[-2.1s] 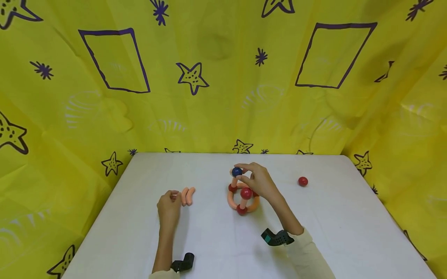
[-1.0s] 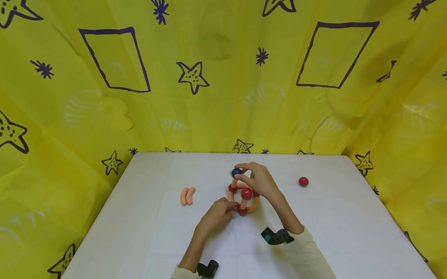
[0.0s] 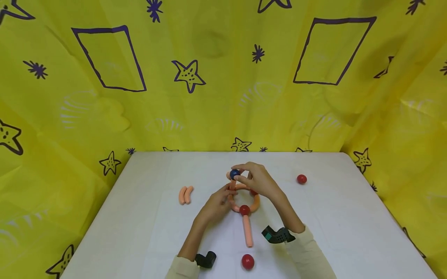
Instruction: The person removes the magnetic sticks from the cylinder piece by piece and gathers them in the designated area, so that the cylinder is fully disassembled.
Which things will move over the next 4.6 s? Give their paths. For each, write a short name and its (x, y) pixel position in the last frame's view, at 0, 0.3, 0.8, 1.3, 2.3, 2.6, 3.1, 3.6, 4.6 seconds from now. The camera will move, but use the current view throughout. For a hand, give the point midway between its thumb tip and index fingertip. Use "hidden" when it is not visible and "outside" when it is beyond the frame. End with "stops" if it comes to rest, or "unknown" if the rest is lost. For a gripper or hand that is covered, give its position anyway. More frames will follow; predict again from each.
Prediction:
blue magnetic ball: (235, 174) (234, 175) (232, 179) stops
curved peach magnetic stick: (228, 175) (227, 179) (224, 185) (224, 187) (222, 187) (221, 187) (215, 187) (192, 187) (174, 195)
straight peach magnetic stick: (247, 231) (252, 232) (259, 229) stops
straight peach magnetic stick: (233, 184) (232, 186) (230, 191) stops
left hand: (237, 197) (238, 198) (237, 207) (227, 190) (227, 188) (227, 188) (221, 188) (196, 189) (177, 196)
right hand: (236, 175) (236, 176) (234, 180) (234, 183) stops

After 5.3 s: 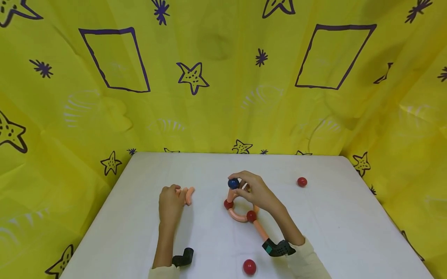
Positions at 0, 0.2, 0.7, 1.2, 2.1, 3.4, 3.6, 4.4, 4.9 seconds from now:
blue magnetic ball: (233, 184) (234, 183) (234, 183) (236, 178) (275, 170) (312, 186) stops
left hand: (187, 190) (214, 190) (236, 194) (235, 193) (235, 195) stops
right hand: (235, 186) (235, 186) (234, 186) (237, 179) (277, 169) (316, 186) (317, 186) (322, 185) (310, 188)

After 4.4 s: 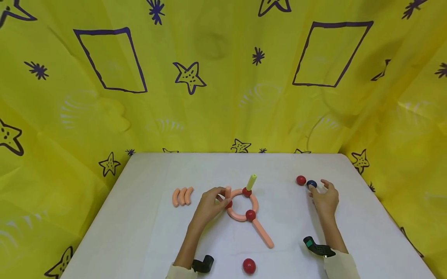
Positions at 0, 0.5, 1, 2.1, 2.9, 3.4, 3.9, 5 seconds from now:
red magnetic ball: (249, 267) (249, 267) (249, 267) (248, 261) (285, 195) (306, 192) (306, 192) (304, 188)
right hand: (321, 183) (309, 186) (268, 229) (250, 264) (287, 196) (309, 192) stops

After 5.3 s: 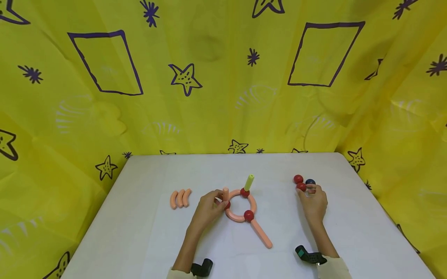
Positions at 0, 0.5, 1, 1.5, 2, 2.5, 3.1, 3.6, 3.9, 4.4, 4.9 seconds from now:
straight peach magnetic stick: (261, 234) (261, 234) (263, 236) (258, 222) (264, 237) (274, 221) (296, 218) (299, 214) (302, 210) (302, 211) (302, 214)
right hand: (306, 189) (271, 212) (256, 225) (259, 223) (261, 222) (271, 207) (296, 204) (302, 215) (306, 216) (307, 216) (302, 203)

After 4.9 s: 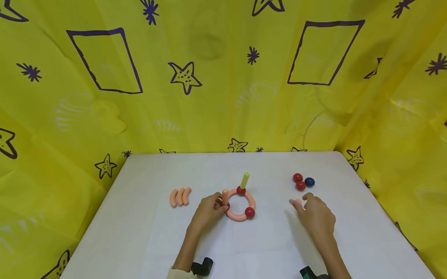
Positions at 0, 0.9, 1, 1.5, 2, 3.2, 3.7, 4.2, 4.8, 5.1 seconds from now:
lime green magnetic stick: (244, 181) (244, 181) (245, 181) (245, 180) (245, 180) (260, 175) (286, 185) (308, 204) (306, 209) (306, 210)
right hand: (301, 201) (246, 186) (246, 187) (245, 187) (246, 188) (261, 178) (290, 188) (314, 208) (312, 213) (314, 212)

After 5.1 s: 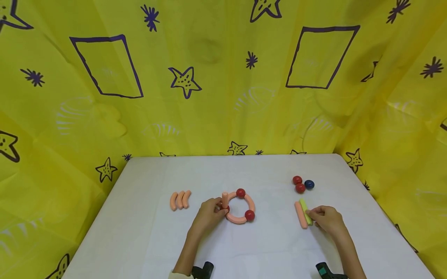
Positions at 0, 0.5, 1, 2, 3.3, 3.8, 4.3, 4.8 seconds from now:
straight peach magnetic stick: (225, 200) (225, 200) (224, 200) (227, 198) (254, 189) (296, 193) (316, 208) (310, 210)
right hand: (314, 214) (276, 201) (232, 201) (230, 200) (257, 189) (300, 193) (321, 207) (316, 209)

